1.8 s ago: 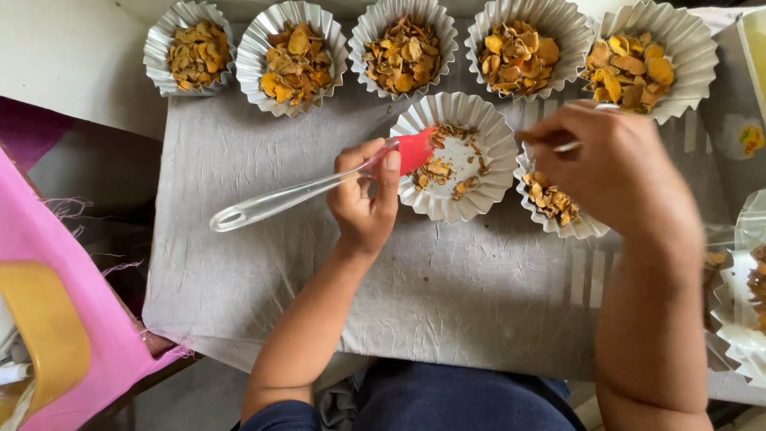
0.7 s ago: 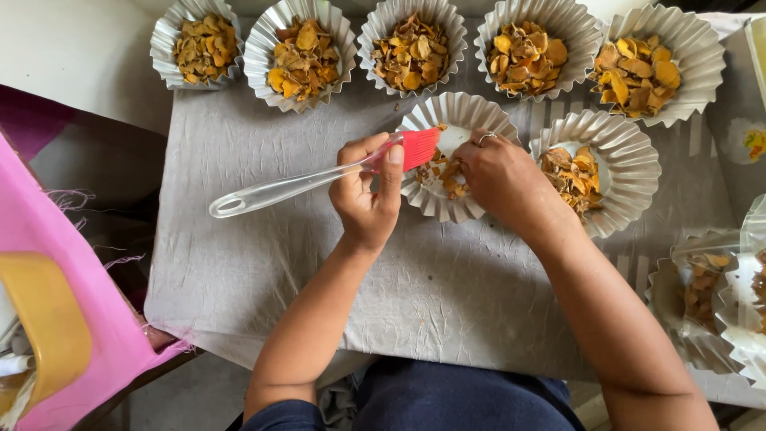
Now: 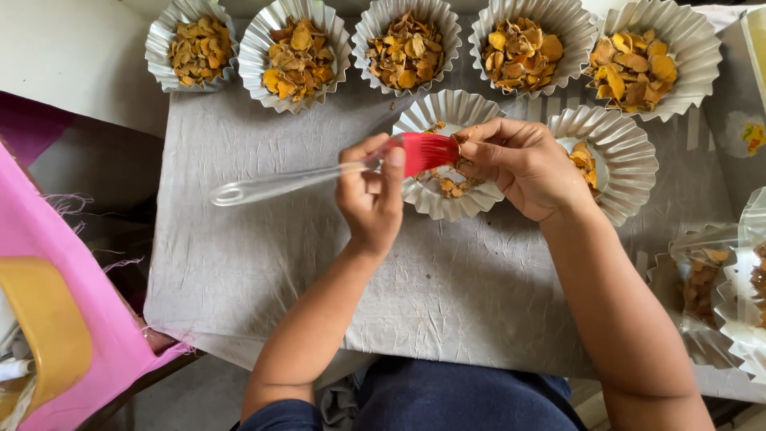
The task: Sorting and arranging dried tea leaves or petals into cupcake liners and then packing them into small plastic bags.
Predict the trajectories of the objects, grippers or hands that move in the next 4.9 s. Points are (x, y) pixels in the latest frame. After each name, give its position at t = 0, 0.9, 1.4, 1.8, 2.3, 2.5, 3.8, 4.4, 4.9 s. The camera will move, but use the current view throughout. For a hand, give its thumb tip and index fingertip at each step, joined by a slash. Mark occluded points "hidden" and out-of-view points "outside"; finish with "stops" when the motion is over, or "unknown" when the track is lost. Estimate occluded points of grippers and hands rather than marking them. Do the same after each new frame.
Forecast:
red silicone brush with clear handle: (337, 171) (322, 164) (314, 153) (315, 152) (312, 152) (311, 151) (341, 160) (319, 150) (317, 148)
pinch of dried orange slices: (461, 146) (555, 152) hidden hidden hidden hidden hidden hidden hidden
pinch of dried orange slices: hidden hidden hidden hidden (454, 164) (451, 157) (548, 151) hidden hidden
left hand: (399, 157)/(388, 143) (384, 151)/(374, 135) (353, 137)/(341, 120) (352, 138)/(340, 119) (351, 138)/(336, 117) (355, 136)/(339, 117) (400, 155)/(394, 136) (363, 136)/(358, 122) (364, 133)/(358, 119)
right hand: (466, 147)/(466, 143) (570, 148)/(580, 144) (422, 172)/(421, 153) (431, 183)/(417, 175) (464, 196)/(462, 145) (459, 178)/(454, 161) (548, 157)/(542, 145) (461, 189)/(462, 150) (436, 176)/(442, 140)

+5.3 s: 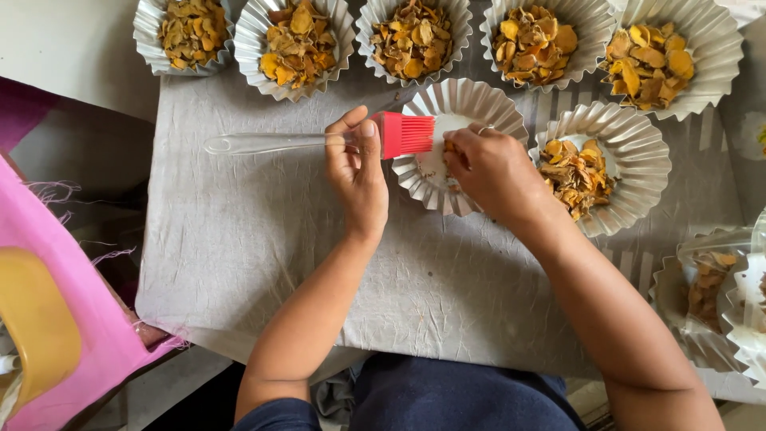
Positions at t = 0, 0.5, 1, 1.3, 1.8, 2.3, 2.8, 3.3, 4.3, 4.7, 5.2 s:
red silicone brush with clear handle: (321, 141) (332, 154) (369, 155) (415, 163) (351, 156) (318, 139) (313, 138) (313, 139) (334, 145) (328, 144) (318, 136)
pinch of dried orange slices: (451, 151) (469, 140) (579, 143) (566, 152) hidden hidden hidden hidden hidden hidden hidden
round dried brown slice: hidden hidden hidden hidden hidden hidden hidden hidden (446, 172) (446, 172) (437, 155)
left hand: (372, 127)/(366, 112) (396, 137)/(388, 119) (437, 157)/(437, 146) (466, 166)/(465, 147) (416, 143)/(415, 130) (373, 123)/(367, 110) (370, 121)/(364, 109) (370, 123)/(366, 112) (396, 141)/(391, 125) (387, 135)/(383, 117) (376, 124)/(370, 110)
right hand: (445, 157)/(451, 150) (476, 137)/(468, 122) (581, 150)/(569, 132) (586, 153)/(584, 170) (503, 155)/(494, 142) (434, 160)/(431, 136) (438, 154)/(436, 144) (441, 151)/(440, 147) (550, 147)/(549, 137) (566, 144)/(545, 119) (436, 152)/(440, 143)

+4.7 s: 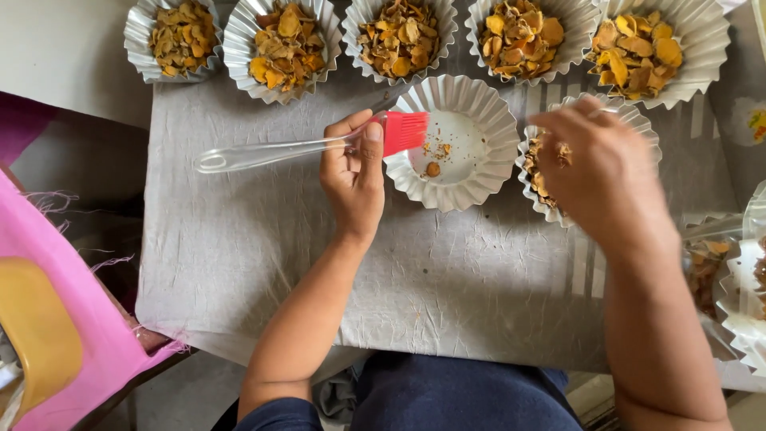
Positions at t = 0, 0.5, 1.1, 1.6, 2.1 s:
red silicone brush with clear handle: (315, 146) (306, 138) (332, 149) (315, 153) (212, 166)
round dried brown slice: (432, 169) (425, 153) (443, 130) hidden hidden
left hand: (372, 134)/(369, 117) (362, 125)/(356, 111) (387, 136)/(384, 122) (376, 138)/(370, 120) (283, 127)/(287, 102)
right hand: (550, 137)/(529, 113) (426, 150)/(429, 142) (450, 134)/(454, 124) (550, 154)/(517, 130) (465, 223)/(437, 209)

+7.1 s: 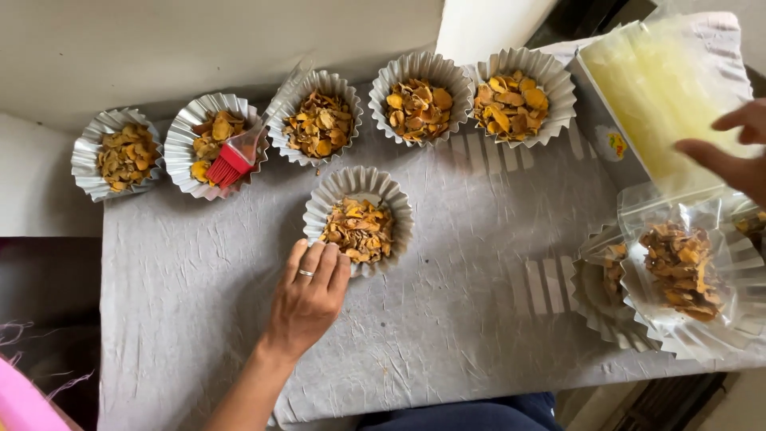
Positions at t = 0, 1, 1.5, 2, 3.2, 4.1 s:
fluted metal cupcake mold with small dried slices: (358, 221) (364, 206) stops
small clear zip bag: hidden (680, 93) (689, 98) (599, 212) (503, 254) (491, 273)
left hand: (343, 264)/(343, 255) (365, 256)/(363, 249) (391, 280)/(373, 251) (445, 286)/(431, 273) (432, 270)/(447, 233) (452, 243)/(471, 221)
right hand: (680, 153)/(721, 127) (763, 64)/(758, 55) (708, 111)/(722, 76) (657, 320)/(660, 336) (504, 280)/(510, 186) (494, 278)/(478, 201)

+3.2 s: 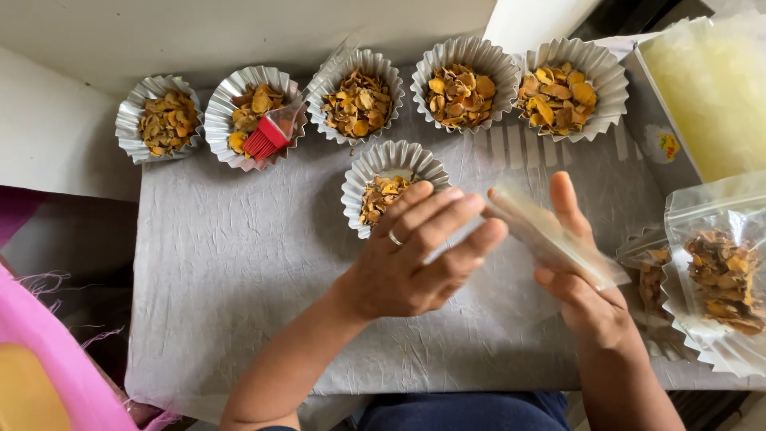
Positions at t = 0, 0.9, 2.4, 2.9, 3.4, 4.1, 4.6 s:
small clear zip bag: (545, 251) (530, 270) (513, 262) (532, 289) (499, 289) (474, 192) (465, 166)
left hand: (470, 261)/(491, 224) (495, 235)/(518, 214) (491, 246)/(503, 251) (523, 276)/(509, 275) (490, 333)/(515, 321) (373, 250)/(377, 206) (405, 223)/(405, 183)
right hand: (544, 278)/(560, 181) (529, 276)/(519, 196) (516, 286)/(481, 223) (567, 299)/(483, 209) (512, 357)/(489, 215) (457, 235)/(474, 142) (462, 201)/(465, 127)

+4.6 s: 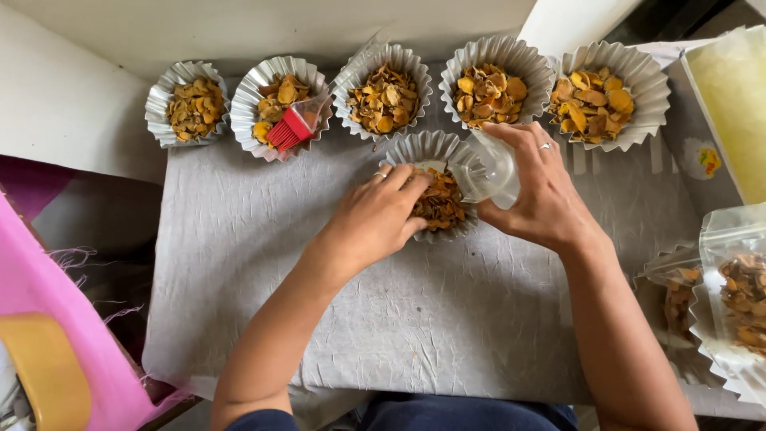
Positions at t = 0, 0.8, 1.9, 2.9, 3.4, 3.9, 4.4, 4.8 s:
small clear zip bag: (486, 171) (481, 175) (480, 172) (485, 163) (485, 158) (488, 148) (481, 161) (486, 161)
handful of dried orange slices: (429, 194) (430, 186) (450, 159) (485, 170) (486, 167) (491, 158) hidden hidden
handful of dried orange slices: hidden hidden hidden (423, 197) (431, 183) (436, 174) (456, 152) (473, 164)
left hand: (420, 224)/(424, 184) (418, 200)/(425, 171) (442, 162)/(416, 158) (435, 131)/(458, 128) (450, 192)/(437, 162) (430, 187)/(434, 167) (439, 164)/(460, 136) (447, 153)/(488, 127)
right hand: (481, 206)/(489, 131) (451, 228)/(486, 122) (443, 214)/(489, 126) (447, 201)/(507, 109) (446, 197)/(506, 104) (453, 182)/(513, 99) (445, 194)/(498, 108) (450, 193)/(504, 109)

